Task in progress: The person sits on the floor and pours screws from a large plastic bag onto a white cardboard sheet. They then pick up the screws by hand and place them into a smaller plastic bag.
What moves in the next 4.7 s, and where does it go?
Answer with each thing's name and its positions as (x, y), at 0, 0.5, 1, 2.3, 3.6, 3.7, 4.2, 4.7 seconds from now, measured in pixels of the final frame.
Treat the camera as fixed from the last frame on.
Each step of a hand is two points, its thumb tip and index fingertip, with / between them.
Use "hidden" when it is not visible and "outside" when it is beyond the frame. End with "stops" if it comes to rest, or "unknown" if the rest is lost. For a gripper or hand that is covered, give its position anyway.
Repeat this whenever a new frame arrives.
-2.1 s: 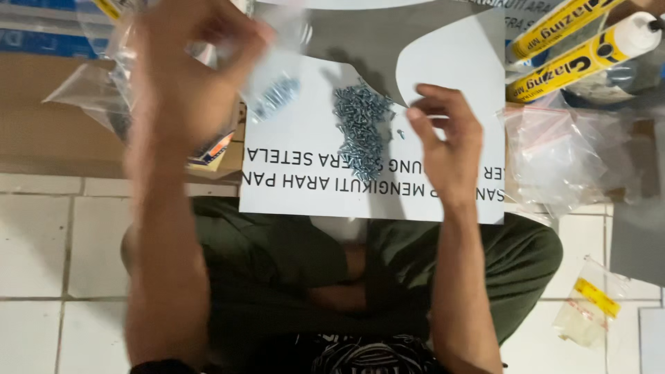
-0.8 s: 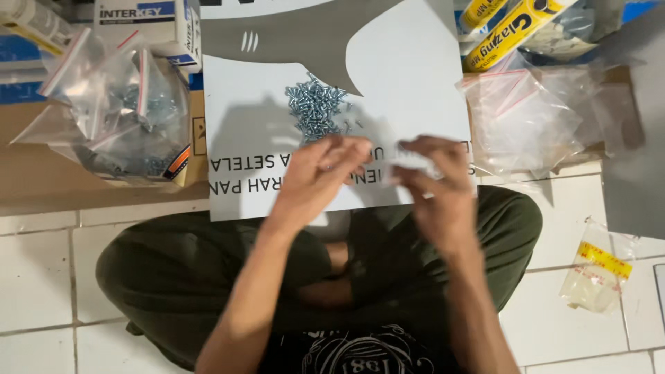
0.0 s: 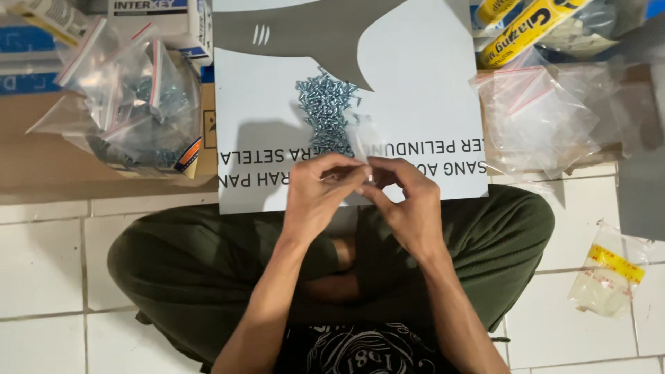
small clear zip bag with red seal: (364, 151) (357, 161) (351, 169) (253, 93) (239, 101) (239, 97) (251, 104) (246, 94)
left hand: (372, 171)/(366, 164) (361, 185)/(358, 187) (336, 186)/(348, 143) (302, 115)/(268, 76) (293, 114)/(270, 70) (294, 110)/(270, 68) (306, 127)/(282, 69) (297, 111)/(272, 59)
right hand: (357, 189)/(368, 161) (382, 173)/(372, 179) (352, 187)/(366, 153) (362, 127)/(357, 121) (375, 145)/(372, 132) (375, 156)/(367, 139) (334, 102)/(331, 96) (357, 135)/(353, 117)

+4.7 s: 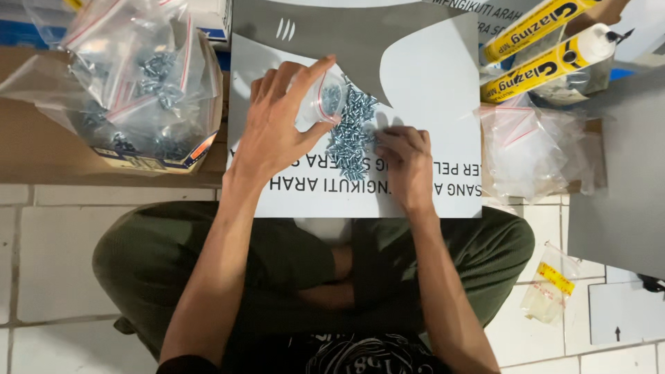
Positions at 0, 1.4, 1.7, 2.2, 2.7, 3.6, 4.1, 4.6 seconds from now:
small clear zip bag with red seal: (322, 99) (317, 61) (319, 70) (324, 79) (326, 80) (332, 86) stops
left hand: (339, 119)/(330, 63) (336, 84)/(324, 22) (336, 86)/(325, 32) (336, 102)/(333, 43) (339, 101)/(334, 45) (341, 110)/(341, 54) stops
right hand: (377, 148)/(377, 130) (365, 139)/(361, 128) (378, 134)/(375, 125) (388, 71)/(387, 61) (389, 110)/(386, 105) (350, 76)/(344, 54) (376, 157)/(375, 153) (400, 130)/(397, 124)

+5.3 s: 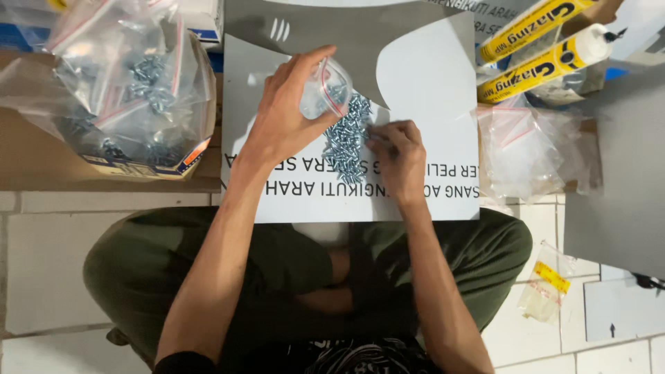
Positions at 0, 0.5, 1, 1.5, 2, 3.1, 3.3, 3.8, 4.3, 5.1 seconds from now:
right hand: (369, 140)/(370, 128) (377, 135)/(377, 124) (361, 87)/(362, 76) (374, 154)/(372, 144) (374, 118)/(374, 108) (363, 135)/(360, 118) (371, 135)/(365, 130) (386, 93)/(387, 88) (336, 73)/(339, 63) (367, 123)/(368, 118)

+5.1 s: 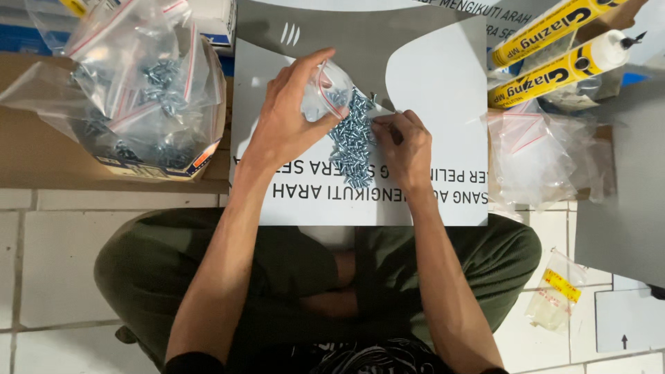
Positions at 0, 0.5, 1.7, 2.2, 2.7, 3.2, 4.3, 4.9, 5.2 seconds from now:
left hand: (342, 112)/(334, 55) (339, 123)/(339, 62) (347, 124)/(340, 63) stops
right hand: (375, 127)/(377, 122) (333, 99)/(335, 73) (376, 110)/(379, 96) (401, 103)/(401, 104) (374, 144)/(376, 121) (378, 144)/(380, 140) (381, 99)/(367, 88) (379, 145)/(379, 148) (383, 145)/(376, 135)

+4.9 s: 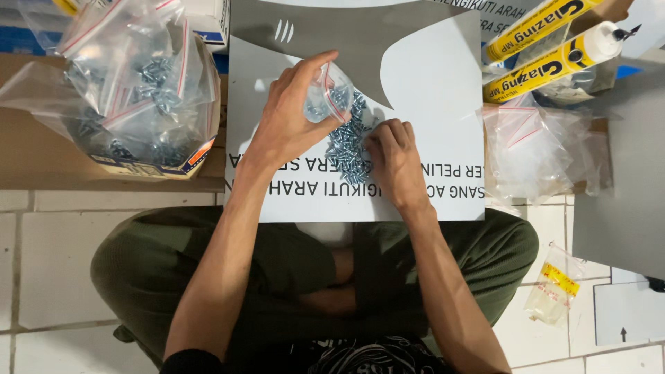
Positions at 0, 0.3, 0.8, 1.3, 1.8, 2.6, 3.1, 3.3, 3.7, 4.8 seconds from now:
right hand: (373, 140)/(374, 144) (378, 141)/(371, 131) (362, 85)/(357, 76) (374, 129)/(365, 122) (370, 129)/(361, 112) (347, 87)/(344, 72) (379, 149)/(374, 136) (384, 148)/(376, 143) (404, 123)/(396, 119) (374, 123)/(368, 116)

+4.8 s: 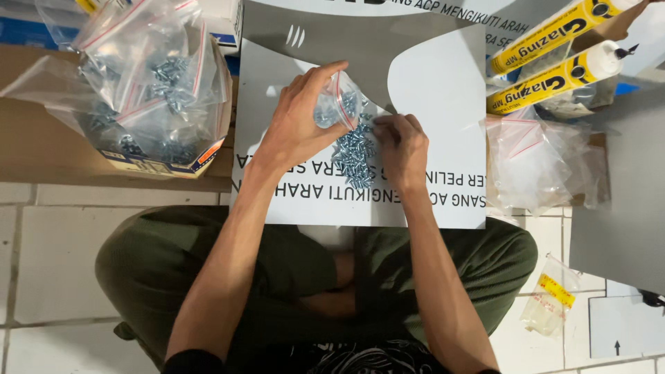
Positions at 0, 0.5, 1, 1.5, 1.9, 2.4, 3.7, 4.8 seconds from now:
right hand: (381, 129)/(375, 122) (354, 100)/(351, 89) (382, 179)/(378, 170) (376, 158)/(375, 143) (395, 154)/(388, 152) (396, 154)/(389, 147) (370, 177)/(368, 164) (371, 170)/(367, 162)

